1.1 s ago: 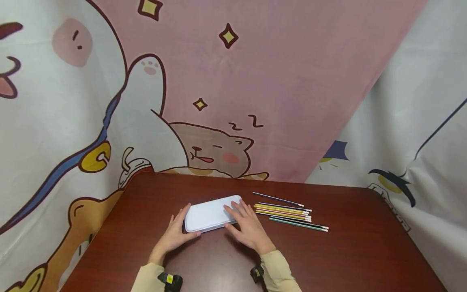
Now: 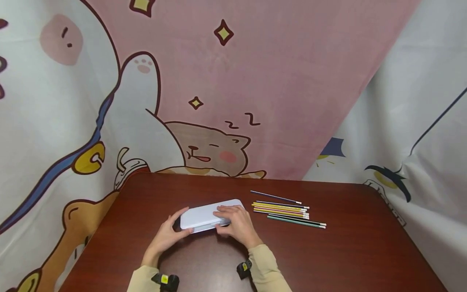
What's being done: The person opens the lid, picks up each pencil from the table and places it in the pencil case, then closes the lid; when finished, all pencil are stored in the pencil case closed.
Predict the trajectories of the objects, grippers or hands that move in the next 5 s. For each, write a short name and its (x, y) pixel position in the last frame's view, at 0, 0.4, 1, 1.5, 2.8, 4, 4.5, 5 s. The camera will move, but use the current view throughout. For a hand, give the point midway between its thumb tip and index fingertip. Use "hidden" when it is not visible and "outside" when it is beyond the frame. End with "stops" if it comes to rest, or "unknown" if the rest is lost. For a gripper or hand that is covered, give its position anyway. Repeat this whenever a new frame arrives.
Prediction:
white pencil case: (212, 216) (210, 218) (208, 219) (208, 219) (212, 216) (213, 211) (212, 205) (212, 205)
right hand: (219, 220) (218, 220) (218, 219) (217, 217) (238, 216) (244, 190) (242, 188) (244, 192)

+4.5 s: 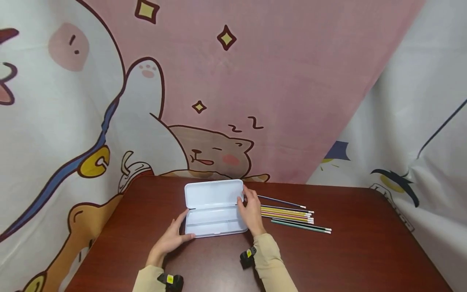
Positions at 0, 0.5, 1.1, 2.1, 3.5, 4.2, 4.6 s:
green pencil: (301, 226) (301, 226) (301, 226) (301, 226) (302, 229) (298, 229) (291, 228)
right hand: (245, 191) (247, 196) (259, 203) (316, 219) (329, 234) (323, 235) (316, 233)

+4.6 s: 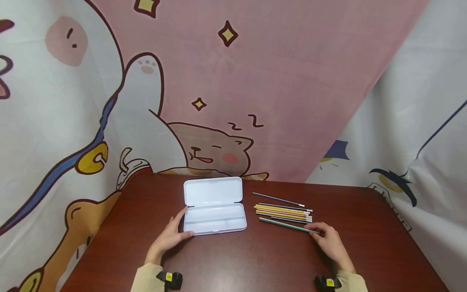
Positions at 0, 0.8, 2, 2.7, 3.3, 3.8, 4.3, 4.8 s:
green pencil: (289, 226) (267, 216) (220, 215) (214, 217) stops
right hand: (314, 231) (291, 220) (242, 212) (238, 213) (252, 213) (278, 211) (302, 213) (319, 220)

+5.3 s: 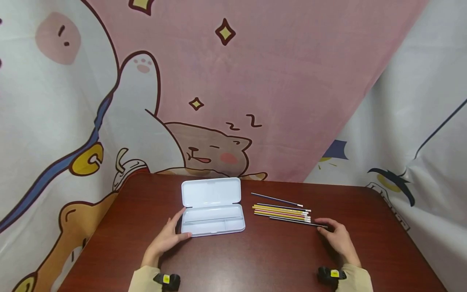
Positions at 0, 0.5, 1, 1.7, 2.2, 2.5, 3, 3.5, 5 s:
black pencil: (298, 222) (298, 223) (298, 222) (267, 219) (250, 217) (234, 217) (215, 217) (210, 218) (212, 212)
right hand: (323, 226) (321, 228) (319, 228) (288, 222) (272, 217) (257, 216) (237, 215) (233, 216) (287, 216)

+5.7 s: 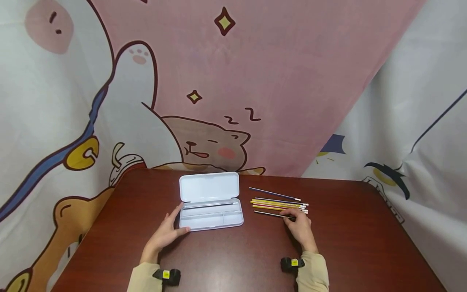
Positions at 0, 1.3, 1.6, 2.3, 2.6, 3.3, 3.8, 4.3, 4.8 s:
black pencil: (279, 215) (256, 213) (243, 212) (221, 209) (212, 210) (207, 211) stops
right hand: (289, 217) (264, 215) (253, 213) (231, 209) (222, 209) (217, 209) (225, 210) (234, 210) (254, 207)

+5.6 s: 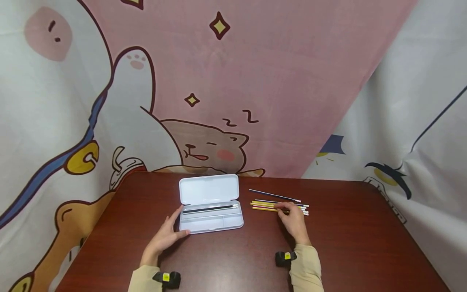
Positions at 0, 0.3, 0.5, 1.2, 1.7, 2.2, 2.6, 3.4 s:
yellow pencil: (279, 211) (281, 214) (282, 214) (280, 214) (271, 213) (252, 212) (236, 210) (214, 212)
right hand: (282, 209) (283, 212) (282, 213) (280, 213) (271, 212) (252, 211) (236, 210) (213, 213)

